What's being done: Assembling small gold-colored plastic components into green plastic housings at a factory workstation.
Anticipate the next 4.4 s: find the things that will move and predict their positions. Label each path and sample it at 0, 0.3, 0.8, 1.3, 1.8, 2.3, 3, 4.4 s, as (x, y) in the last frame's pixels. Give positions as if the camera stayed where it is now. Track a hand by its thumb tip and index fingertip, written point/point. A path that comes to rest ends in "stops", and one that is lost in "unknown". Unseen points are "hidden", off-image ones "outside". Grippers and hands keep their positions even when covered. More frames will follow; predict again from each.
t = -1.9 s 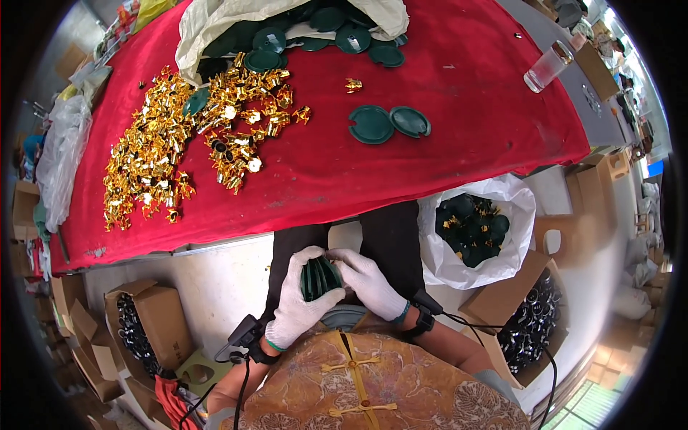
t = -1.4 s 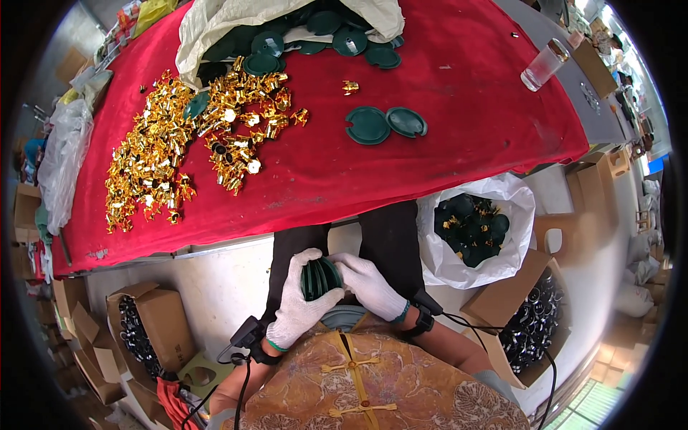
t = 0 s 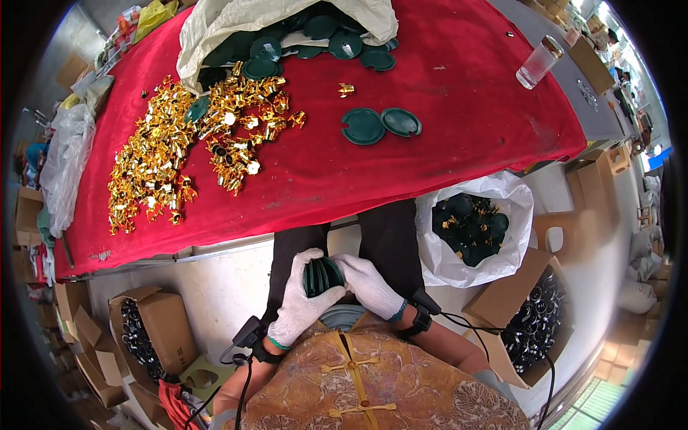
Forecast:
stack of green plastic discs: (321, 276) (324, 277) (326, 276) (317, 268) (309, 287) (322, 303) (308, 285) (301, 305)
gold plastic component: hidden hidden hidden (338, 258) (330, 292) (343, 291) (339, 284) (327, 304)
left hand: (341, 291)/(320, 254) (342, 290)/(321, 254) (343, 292)/(324, 256) (336, 283)/(320, 251) (316, 287)/(328, 268) (338, 310)/(337, 275) (326, 300)/(329, 274) (330, 326)/(315, 280)
right hand: (339, 264)/(326, 264) (338, 262)/(325, 264) (338, 261)/(326, 264) (340, 265)/(335, 251) (331, 303)/(329, 273) (338, 273)/(342, 299) (336, 294)/(330, 277) (324, 315)/(323, 294)

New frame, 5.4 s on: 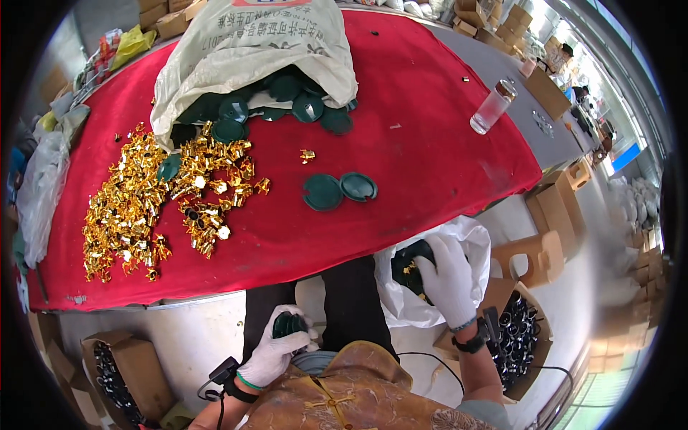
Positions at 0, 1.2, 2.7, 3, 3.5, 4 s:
stack of green plastic discs: (288, 326) (280, 325) (280, 334) (272, 334) (262, 335) (261, 328)
green notched plastic disc: (323, 192) (316, 186) (294, 333) (283, 332) hidden hidden
green notched plastic disc: (358, 187) hidden (298, 337) (286, 336) hidden hidden
gold plastic component: (307, 156) (307, 156) (307, 156) (307, 156) (292, 232) (280, 318)
left hand: (304, 340)/(300, 314) (295, 334)/(292, 310) (300, 352)/(287, 313) (285, 353)/(273, 310) (277, 355)/(261, 311) (284, 349)/(258, 303)
right hand: (421, 261)/(429, 239) (325, 201)/(328, 186) (305, 326)/(297, 292) (290, 326)/(277, 302) (322, 172)/(306, 159) (290, 328)/(287, 324)

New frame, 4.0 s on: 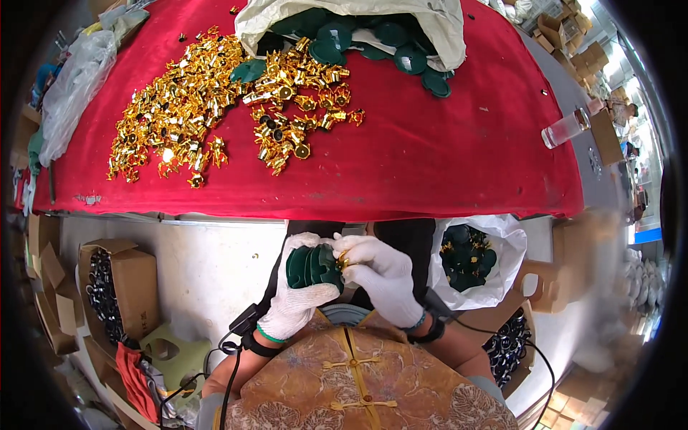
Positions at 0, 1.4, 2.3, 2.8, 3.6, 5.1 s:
stack of green plastic discs: (313, 268) (328, 300) (318, 293) (318, 292) (324, 273) (329, 287)
gold plastic component: (342, 261) (355, 302) (346, 299) (346, 299) hidden hidden
gold plastic component: (356, 116) (356, 116) (356, 116) (356, 116) (356, 116) (360, 287)
left hand: (333, 296)/(315, 240) (343, 322)/(340, 280) (340, 324)/(329, 275) (340, 323)/(330, 275) (339, 294)/(332, 256) (357, 314)/(340, 266)
right hand: (344, 274)/(343, 269) (348, 292)/(348, 304) (337, 310)/(341, 290) (339, 309)/(341, 287) (476, 225)/(491, 206) (364, 282)/(348, 279)

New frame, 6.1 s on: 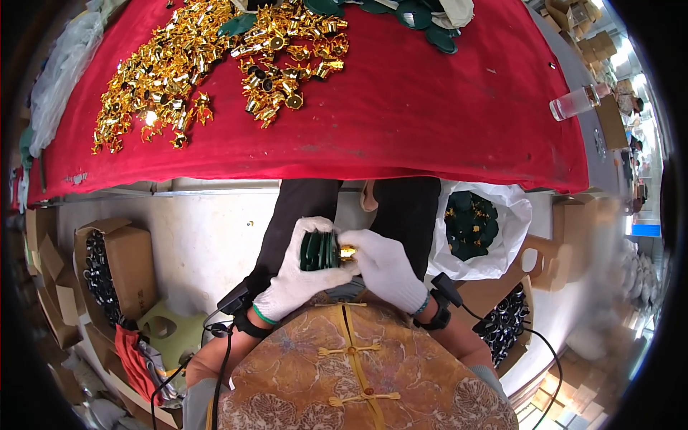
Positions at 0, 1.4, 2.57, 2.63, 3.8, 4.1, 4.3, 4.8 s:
stack of green plastic discs: (319, 252) (319, 258) (329, 280) (327, 276) (324, 272) (318, 258) stops
gold plastic component: (347, 253) (345, 259) hidden hidden (349, 263) (347, 257) (340, 267) (348, 256)
left hand: (351, 280)/(330, 231) (343, 288)/(330, 238) (338, 291)/(343, 256) (338, 290)/(343, 254) (341, 295)/(335, 251) (338, 288)/(331, 239) stops
right hand: (353, 255)/(344, 238) (341, 263)/(343, 257) (344, 264)/(341, 271) (342, 262)/(341, 264) (341, 263)/(345, 264) (337, 275)/(341, 257) (336, 282)/(339, 257) (338, 261)/(346, 243)

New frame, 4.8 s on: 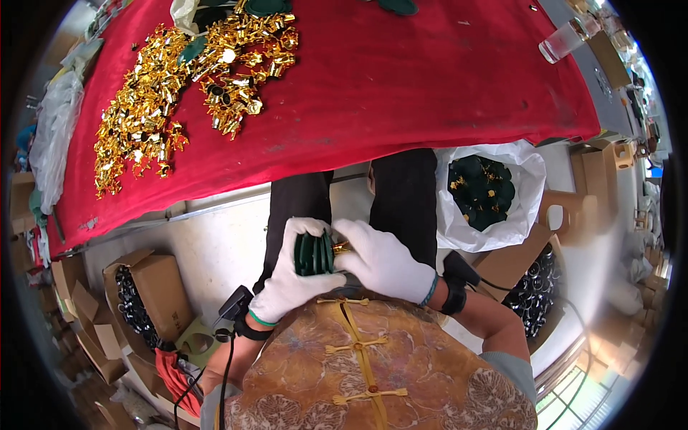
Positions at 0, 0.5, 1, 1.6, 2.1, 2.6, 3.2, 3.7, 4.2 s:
stack of green plastic discs: (313, 254) (325, 272) (315, 259) (312, 251) (333, 270) (311, 253) (336, 263) (324, 233) (306, 232)
gold plastic component: (341, 247) (345, 263) (342, 261) (340, 257) (341, 257) (342, 257) hidden hidden hidden
left hand: (340, 283)/(320, 233) (341, 282)/(332, 250) (340, 293)/(334, 235) (340, 287)/(334, 227) (342, 275)/(342, 237) (340, 289)/(333, 227) (346, 268)/(350, 236) (346, 255)/(338, 216) (327, 251)/(317, 211)
right hand: (334, 253)/(341, 233) (340, 243)/(349, 269) (339, 275)/(339, 250) (342, 271)/(335, 244) (343, 241)/(339, 259) (332, 271)/(335, 248) (345, 239)/(345, 257) (496, 175)/(509, 148) (305, 81)/(298, 64)

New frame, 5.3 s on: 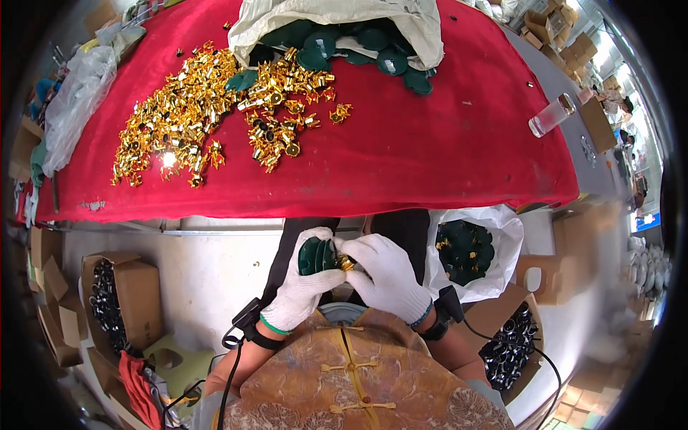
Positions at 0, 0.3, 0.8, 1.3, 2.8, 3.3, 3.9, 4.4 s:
stack of green plastic discs: (316, 257) (322, 271) (321, 273) (330, 286) (319, 278) (312, 278) (318, 281) (318, 279)
gold plastic component: (344, 261) (348, 272) (345, 274) (349, 284) (342, 293) (335, 285) (341, 290) (342, 283)
gold plastic component: (349, 264) (357, 273) (354, 275) hidden (356, 292) (380, 141) (347, 79) (347, 79)
left hand: (341, 279)/(329, 233) (352, 302)/(334, 244) (350, 301)/(336, 250) (349, 311)/(343, 269) (330, 300)/(333, 262) (318, 292)/(327, 255) (326, 286)/(331, 261) (343, 297)/(330, 258)
right hand: (347, 273)/(344, 249) (350, 283)/(349, 262) (343, 286)/(345, 267) (340, 294)/(346, 300) (350, 301)/(349, 286) (379, 243)/(387, 199) (342, 303)/(338, 280) (338, 289)/(347, 274)

